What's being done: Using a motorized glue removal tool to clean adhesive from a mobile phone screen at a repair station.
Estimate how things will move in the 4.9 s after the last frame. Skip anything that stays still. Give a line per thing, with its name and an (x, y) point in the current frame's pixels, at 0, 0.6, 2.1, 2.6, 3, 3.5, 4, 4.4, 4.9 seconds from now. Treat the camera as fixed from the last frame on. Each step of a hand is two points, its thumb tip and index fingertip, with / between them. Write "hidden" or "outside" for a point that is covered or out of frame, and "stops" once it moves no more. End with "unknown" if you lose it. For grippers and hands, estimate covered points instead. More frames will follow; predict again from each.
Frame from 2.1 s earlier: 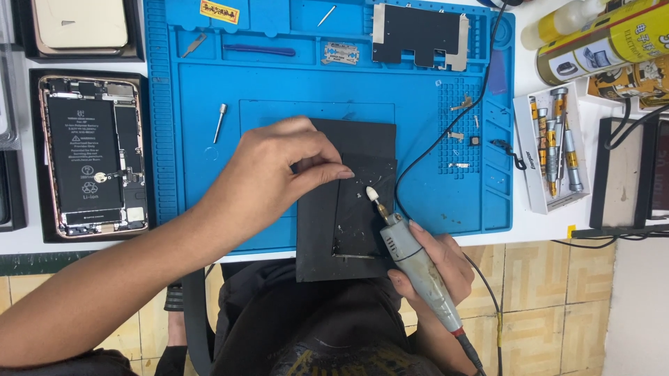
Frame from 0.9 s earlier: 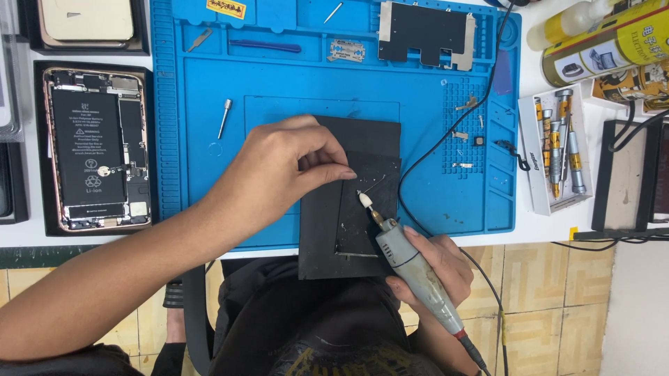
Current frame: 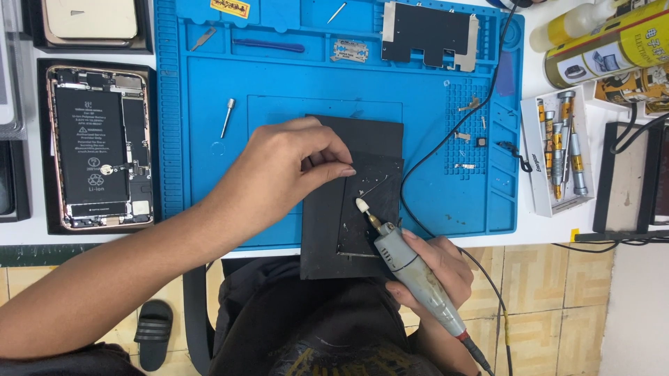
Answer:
grey motorized glue removal tool: (417, 276) (415, 277) (436, 261) (430, 260) (426, 258) (424, 261) (422, 263) stops
left hand: (347, 174)/(351, 164) (359, 174)/(340, 177) (349, 217)/(349, 208) (354, 178)/(352, 172) (339, 192)/(335, 192) stops
right hand: (386, 286)/(410, 236) (385, 289)/(406, 238) (409, 249)/(438, 217) (403, 251)/(432, 217) (395, 254)/(428, 219) (396, 257)/(423, 220) (392, 264)/(420, 224) (388, 269)/(417, 225) (388, 273)/(414, 226)

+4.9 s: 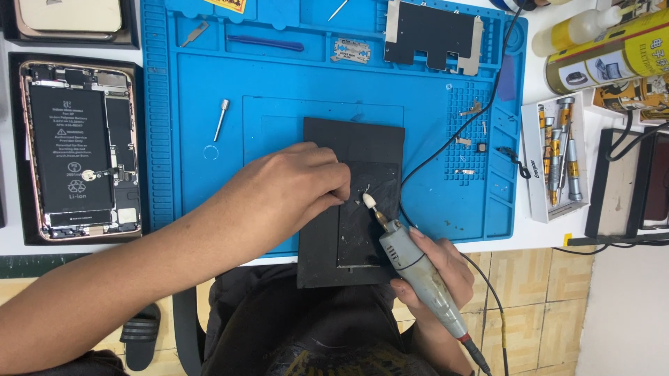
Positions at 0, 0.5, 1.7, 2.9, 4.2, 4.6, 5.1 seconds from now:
grey motorized glue removal tool: (422, 279) (422, 281) (424, 286) (419, 289) (443, 269) (436, 267) (434, 271)
left hand: (339, 206)/(340, 202) (341, 206)/(339, 205) (341, 207)/(339, 207) (340, 207)/(339, 206) (352, 224)/(350, 217) (346, 224)/(341, 218) (359, 201)/(361, 191)
right hand: (390, 285)/(417, 235) (391, 289)/(416, 237) (393, 293)/(414, 241) (387, 307)/(405, 245) (416, 259)/(448, 223) (408, 258)/(440, 224) (407, 263)/(436, 225)

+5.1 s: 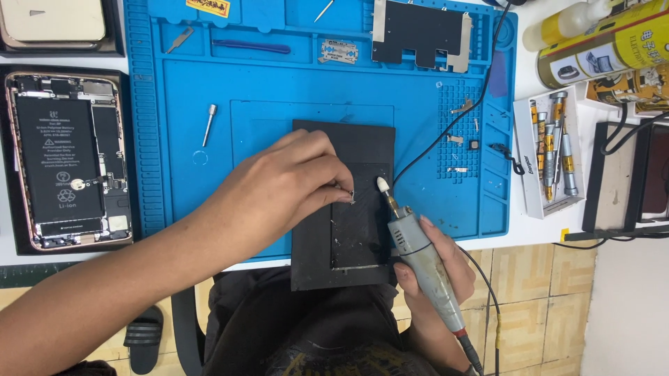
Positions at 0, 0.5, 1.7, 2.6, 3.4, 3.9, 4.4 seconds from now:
left hand: (347, 203)/(348, 193) (356, 206)/(358, 195) (327, 204)/(323, 202) (338, 200)/(332, 193) (345, 190)/(306, 201) (336, 174)/(322, 183) (340, 184)/(320, 182)
right hand: (398, 264)/(428, 225) (397, 270)/(424, 228) (396, 264)/(426, 223) (392, 270)/(421, 225) (391, 279)/(417, 229) (388, 280)/(413, 230) (386, 285)/(408, 231)

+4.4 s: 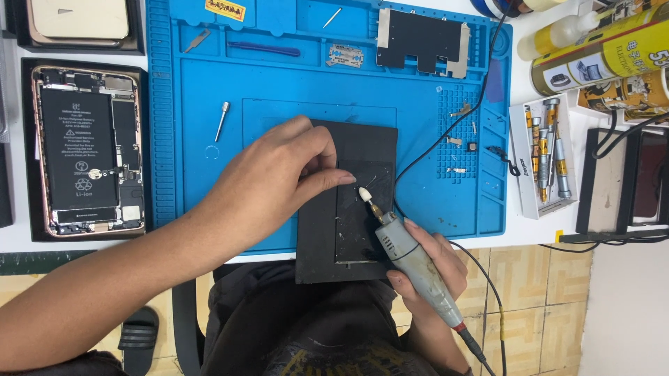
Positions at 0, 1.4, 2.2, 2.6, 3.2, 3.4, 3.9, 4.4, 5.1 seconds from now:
grey motorized glue removal tool: (418, 269) (414, 274) (413, 275) (412, 275) (410, 276) (410, 276) (409, 276) (408, 279) (441, 273)
left hand: (348, 177)/(329, 175) (331, 181)/(335, 177) (332, 185)/(333, 178) (336, 186)/(334, 179) (339, 187)/(335, 179) (341, 188)/(333, 182) (342, 187)/(334, 183) (335, 183)/(336, 178) (340, 212)/(343, 205)
right hand: (389, 276)/(410, 226) (383, 282)/(406, 231) (383, 288)/(403, 231) (383, 289)/(404, 231) (380, 292)/(402, 232) (380, 294)/(401, 233) (379, 299)/(398, 234) (379, 304)/(397, 236) (428, 286)/(441, 231)

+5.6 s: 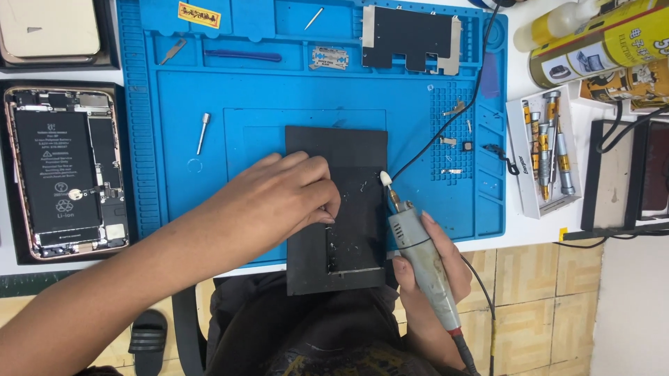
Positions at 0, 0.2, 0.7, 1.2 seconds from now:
left hand: (325, 217)/(326, 218) (325, 215)/(326, 214) (303, 250)/(294, 256) (301, 250)/(297, 255)

